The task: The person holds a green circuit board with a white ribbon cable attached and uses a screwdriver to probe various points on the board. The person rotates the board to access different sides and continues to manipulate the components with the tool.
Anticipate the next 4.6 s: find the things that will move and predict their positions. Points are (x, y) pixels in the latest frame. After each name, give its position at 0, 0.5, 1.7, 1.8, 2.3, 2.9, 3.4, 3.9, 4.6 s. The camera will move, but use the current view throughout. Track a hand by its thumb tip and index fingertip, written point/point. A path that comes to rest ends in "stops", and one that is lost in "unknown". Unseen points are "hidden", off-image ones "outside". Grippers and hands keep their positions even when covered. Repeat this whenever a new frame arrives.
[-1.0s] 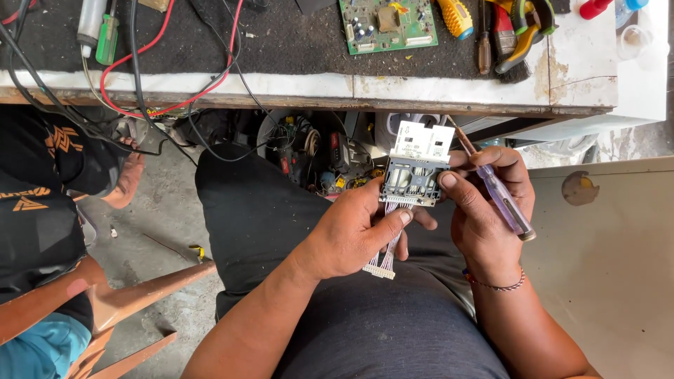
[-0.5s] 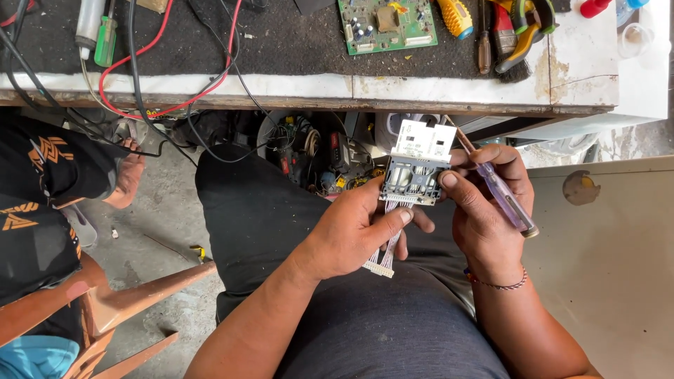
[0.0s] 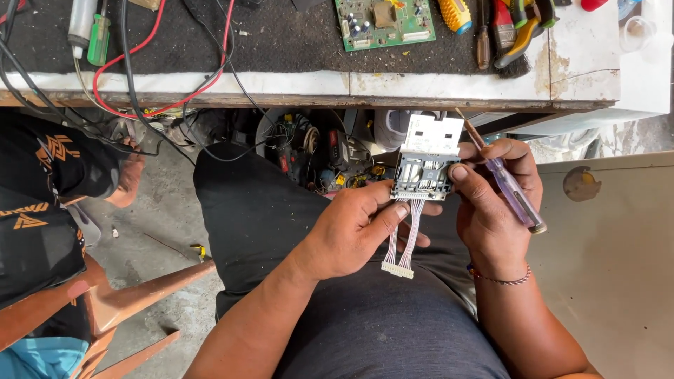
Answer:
green circuit board with white ribbon cable: (427, 165) (440, 153) (421, 197) (421, 203) (406, 200) (386, 186) (365, 187) stops
screwdriver with translucent purple handle: (501, 177) (513, 185) (484, 182) (476, 183) (484, 185) (440, 221) (413, 240) (403, 241) (412, 243)
left hand: (407, 208)/(429, 205) (398, 188)/(392, 144) (402, 218)/(409, 175) (405, 229)/(408, 182) (387, 200)/(406, 146) (358, 181)/(390, 133) (309, 145)/(387, 145) (309, 150)/(389, 150) (311, 153)/(392, 151)
right hand: (457, 166)/(488, 155) (461, 177)/(509, 171) (442, 178)/(465, 164) (437, 183)/(456, 168) (455, 175)/(458, 150) (404, 224)/(409, 205) (382, 229)/(378, 219) (375, 237)/(371, 226) (381, 238)/(380, 225)

